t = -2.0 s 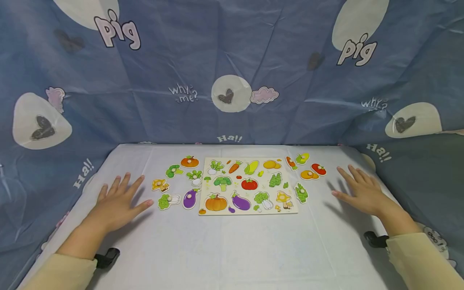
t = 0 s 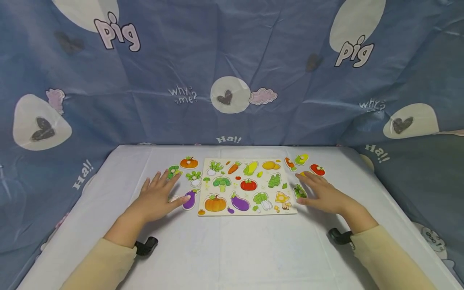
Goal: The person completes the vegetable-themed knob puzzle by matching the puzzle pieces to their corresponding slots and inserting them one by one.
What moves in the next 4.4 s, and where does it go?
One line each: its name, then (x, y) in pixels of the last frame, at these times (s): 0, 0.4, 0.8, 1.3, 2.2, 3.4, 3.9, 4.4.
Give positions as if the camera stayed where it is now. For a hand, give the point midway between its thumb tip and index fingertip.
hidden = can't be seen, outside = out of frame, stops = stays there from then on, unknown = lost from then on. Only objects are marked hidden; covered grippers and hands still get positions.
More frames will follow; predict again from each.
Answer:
right hand: (292, 187) (287, 193) (286, 195) unknown

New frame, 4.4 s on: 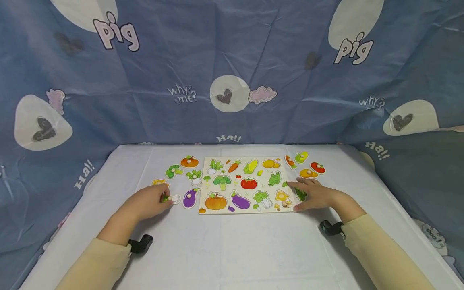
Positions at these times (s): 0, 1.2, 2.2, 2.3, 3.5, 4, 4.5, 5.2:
green and white cabbage puzzle piece: (170, 199) (170, 199) (178, 196) (180, 195) (225, 191) (241, 194) (253, 196) (263, 201)
left hand: (166, 201) (165, 200) (172, 196) (173, 196) (220, 190) (237, 193) (248, 196) (258, 199)

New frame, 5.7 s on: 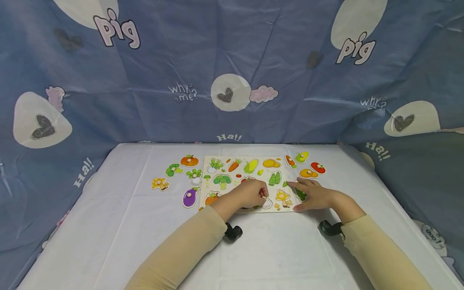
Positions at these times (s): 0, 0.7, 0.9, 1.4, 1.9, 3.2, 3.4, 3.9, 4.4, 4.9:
left hand: (261, 199) (262, 199) (261, 200) (260, 199) (251, 198) (207, 197) (200, 197) (187, 194) stops

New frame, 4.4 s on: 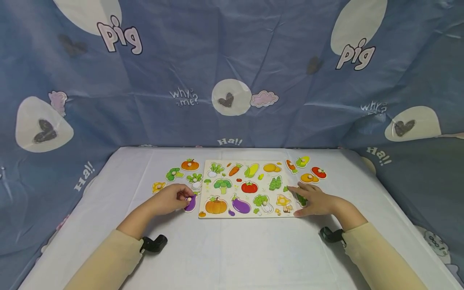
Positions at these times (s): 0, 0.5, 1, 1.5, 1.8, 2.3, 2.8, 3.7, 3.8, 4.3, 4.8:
purple eggplant puzzle piece: (191, 202) (191, 202) (190, 202) (192, 200) (201, 199) (214, 201) (224, 201) (238, 206) (239, 206) stops
left hand: (186, 200) (187, 201) (186, 200) (188, 197) (196, 197) (209, 198) (219, 200) (231, 204) stops

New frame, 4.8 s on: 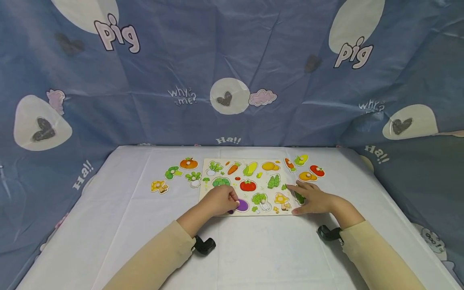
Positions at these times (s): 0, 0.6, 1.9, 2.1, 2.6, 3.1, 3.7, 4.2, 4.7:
white radish puzzle piece with green leaves: (194, 179) (194, 179) (194, 179) (194, 179) (194, 179) (195, 180) (195, 180) (196, 177) (205, 174)
left hand: (233, 203) (232, 203) (198, 185) (195, 182) (190, 178) (191, 179) (190, 179) (191, 175) (200, 174)

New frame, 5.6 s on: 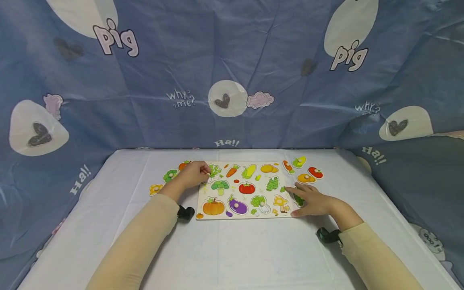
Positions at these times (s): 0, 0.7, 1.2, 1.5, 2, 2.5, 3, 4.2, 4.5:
left hand: (204, 175) (204, 175) (207, 172) (207, 170) (207, 170) (207, 170) (200, 171) (167, 180) (158, 184)

